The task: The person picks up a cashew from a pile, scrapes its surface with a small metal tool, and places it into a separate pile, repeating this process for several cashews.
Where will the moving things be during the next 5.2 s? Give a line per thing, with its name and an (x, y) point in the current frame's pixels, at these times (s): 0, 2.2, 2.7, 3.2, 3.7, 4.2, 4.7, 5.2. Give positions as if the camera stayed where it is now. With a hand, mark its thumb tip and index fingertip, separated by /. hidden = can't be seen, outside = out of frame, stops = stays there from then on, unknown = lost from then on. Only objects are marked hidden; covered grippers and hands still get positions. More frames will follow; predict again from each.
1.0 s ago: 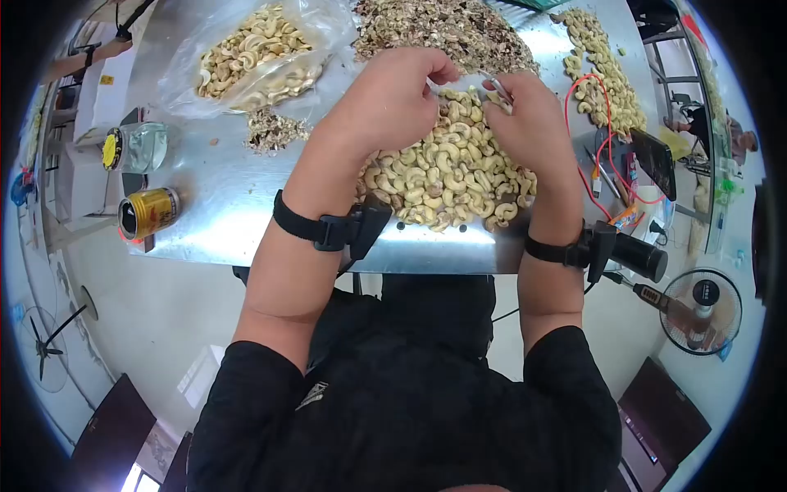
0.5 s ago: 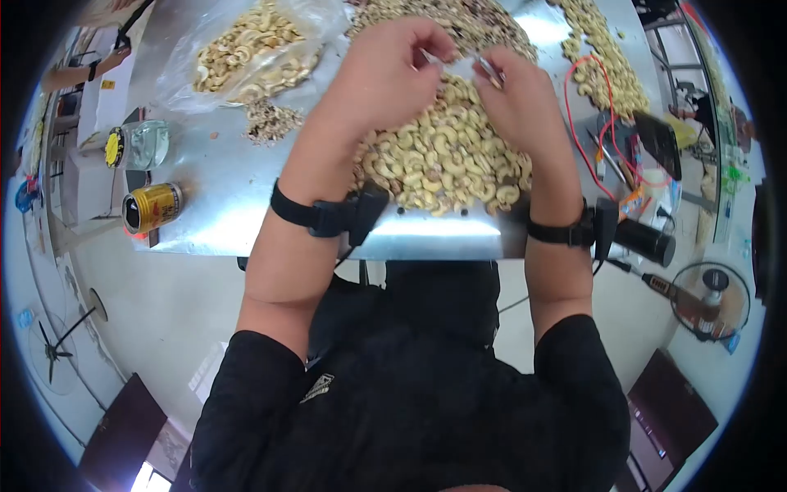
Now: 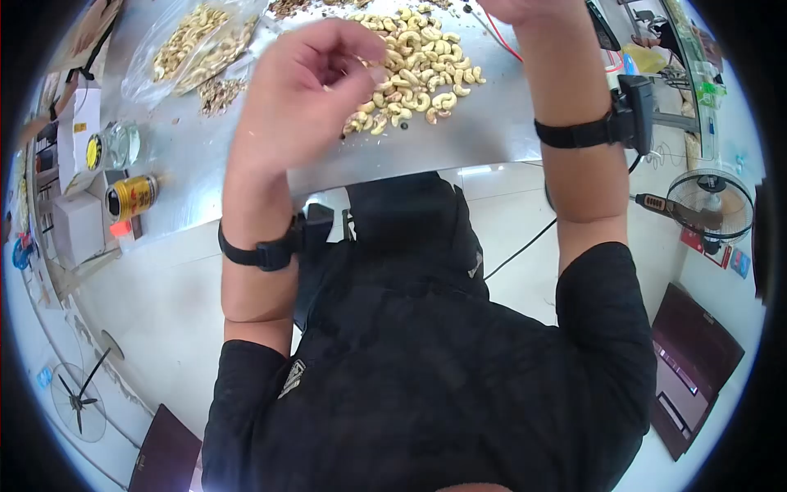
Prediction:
small metal scraping tool: hidden hidden hidden hidden (487, 59) (428, 72) (437, 55) (326, 101)
pale cashew nut: hidden hidden hidden hidden hidden (375, 133) (343, 121) (299, 121)

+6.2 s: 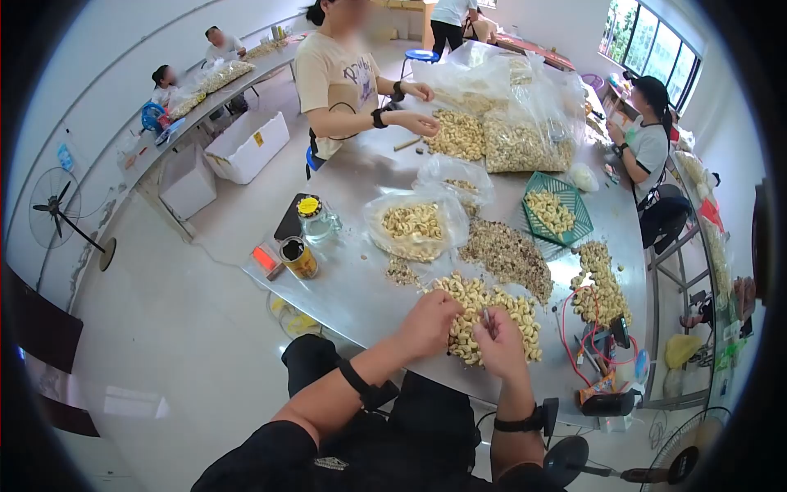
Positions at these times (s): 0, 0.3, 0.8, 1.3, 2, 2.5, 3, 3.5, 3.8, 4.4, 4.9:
small metal scraping tool: (487, 317) (500, 286) (509, 275) (497, 279) (507, 283) (513, 286) (533, 279) (507, 286) (490, 279) (484, 285) (483, 287)
pale cashew nut: hidden hidden (489, 273) (480, 269) (486, 279) (491, 286) (488, 280) (484, 278) (479, 277) (475, 280) (474, 281)
left hand: (448, 317)/(460, 313) (463, 293)/(474, 289) (487, 284)/(494, 267) (479, 279)/(485, 262) (485, 281)/(494, 275) (487, 286)/(493, 283) (488, 285)/(488, 273) (479, 278)/(480, 273) (476, 281)/(474, 274) stops
right hand: (476, 326)/(480, 317) (500, 294)/(499, 289) (510, 284)/(510, 281) (496, 284)/(495, 282) (491, 280)/(490, 282) (492, 284)/(491, 284) (506, 275)/(507, 273) (487, 285)/(490, 274) (492, 284)/(492, 279) (486, 290)/(485, 292) (486, 292)/(486, 292)

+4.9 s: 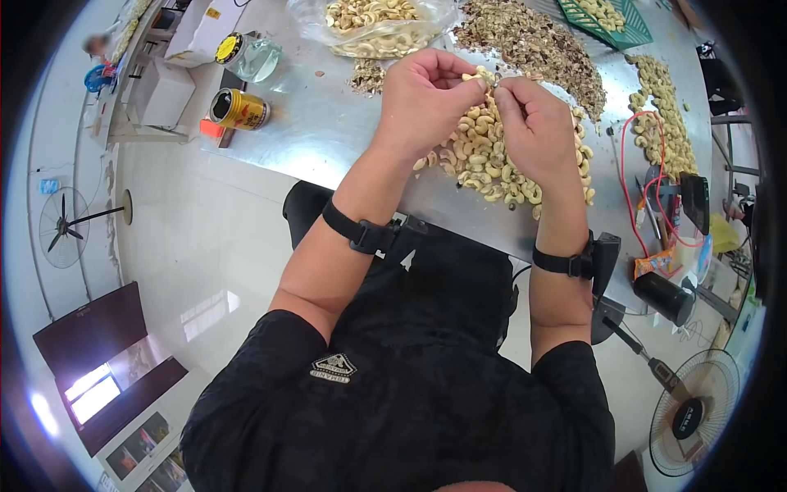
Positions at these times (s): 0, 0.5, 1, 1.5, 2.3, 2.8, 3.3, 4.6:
small metal scraping tool: (496, 85) (508, 77) (499, 80) (488, 85) (487, 83) (487, 89) (478, 89) (486, 82)
pale cashew nut: (480, 75) (480, 78) (476, 76) (477, 76) (470, 74) (472, 83) (461, 84) (458, 81)
left hand: (482, 82)/(472, 72) (482, 85)/(473, 73) (472, 85)/(474, 67) (478, 88)/(468, 75) (468, 85)/(462, 81) (475, 101)/(463, 86) (449, 87)/(446, 74) (456, 86)/(449, 76)
right hand: (501, 92)/(502, 93) (515, 84)/(513, 83) (503, 87)/(500, 87) (493, 93)/(495, 94) (493, 92)/(492, 91) stops

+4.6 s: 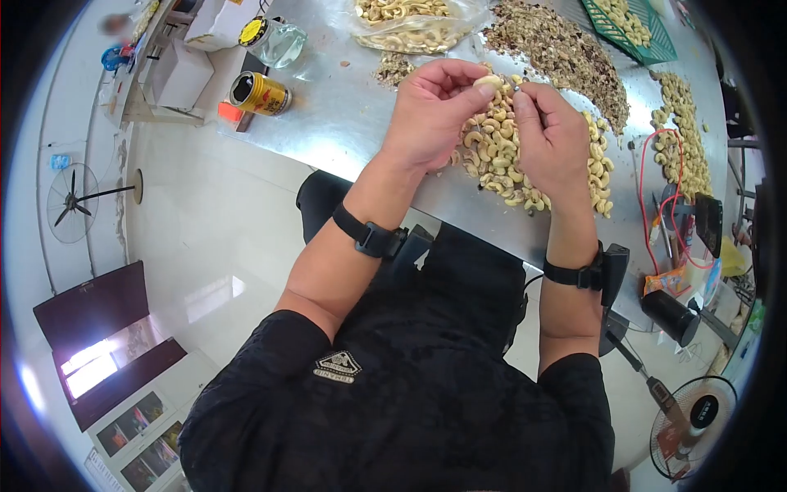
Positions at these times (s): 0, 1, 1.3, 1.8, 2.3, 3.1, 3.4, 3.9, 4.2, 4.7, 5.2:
small metal scraping tool: (518, 86) (502, 94) (494, 104) (492, 109) (496, 106) (496, 106) (502, 98) (495, 102) (498, 101) (509, 94) (507, 96)
pale cashew nut: (489, 82) (489, 91) (479, 94) (476, 97) (479, 96) stops
left hand: (487, 87)/(481, 77) (483, 102)/(487, 83) (484, 108)/(478, 88) (472, 111)/(472, 89) (483, 109)/(476, 87) (482, 110)/(475, 86) (480, 109)/(470, 85) (480, 108)/(471, 83) (481, 111)/(472, 87) stops
right hand: (519, 98)/(517, 96) (506, 104)/(502, 103) (500, 114)/(496, 111) (497, 121)/(495, 116) (500, 113)/(494, 113) (502, 115)/(496, 115) (506, 107)/(501, 107) (504, 111)/(500, 111) (505, 110)/(499, 109) (511, 104)/(506, 102) (510, 105)/(505, 105)

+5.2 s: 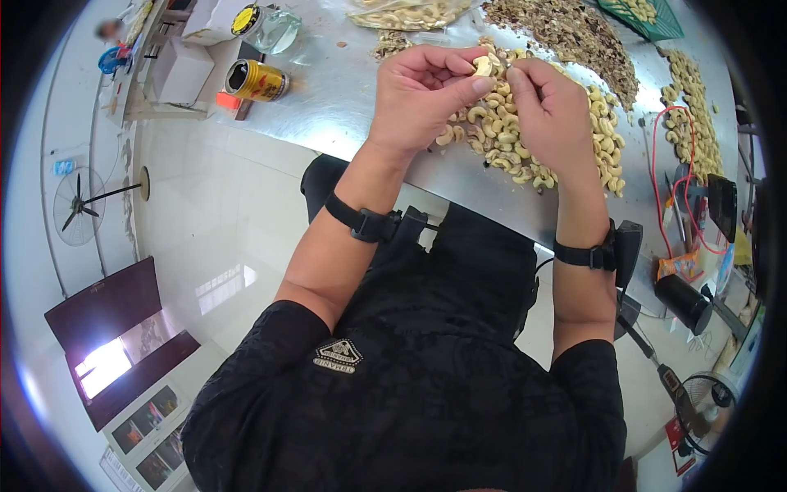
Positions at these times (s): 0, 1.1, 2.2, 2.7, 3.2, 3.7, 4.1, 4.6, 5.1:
small metal scraping tool: (509, 66) (510, 68) (499, 74) (495, 77) (501, 70) (506, 67) (499, 74) (501, 70) (496, 75)
left hand: (479, 83)/(470, 64) (482, 88)/(474, 73) (473, 84)/(469, 67) (478, 85)/(469, 67) (468, 79)/(464, 64) (468, 77)/(464, 65) (474, 77)/(467, 66) (462, 73)/(458, 62) (464, 76)/(460, 64)

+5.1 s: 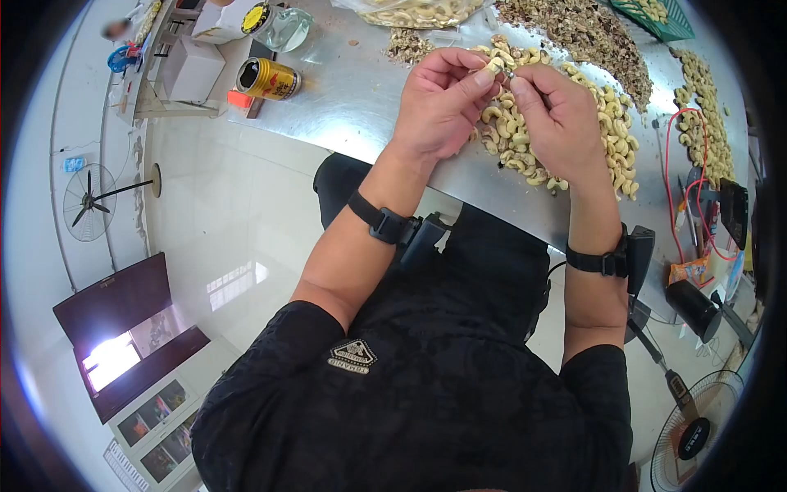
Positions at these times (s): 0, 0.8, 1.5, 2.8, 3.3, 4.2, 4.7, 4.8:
small metal scraping tool: (510, 75) (519, 67) (524, 67) (508, 77) (503, 87) stops
pale cashew nut: (494, 65) (500, 71) (501, 70) (487, 73) (488, 80) (480, 83) stops
left hand: (479, 76)/(474, 63) (484, 81)/(479, 66) (485, 81)/(481, 68) (477, 85)/(468, 68) (483, 96)/(472, 79) stops
right hand: (517, 82)/(515, 83) (523, 74)/(521, 77) (528, 73)/(524, 76) (513, 88)/(510, 86) (510, 95)/(508, 94) (511, 102)/(508, 101) stops

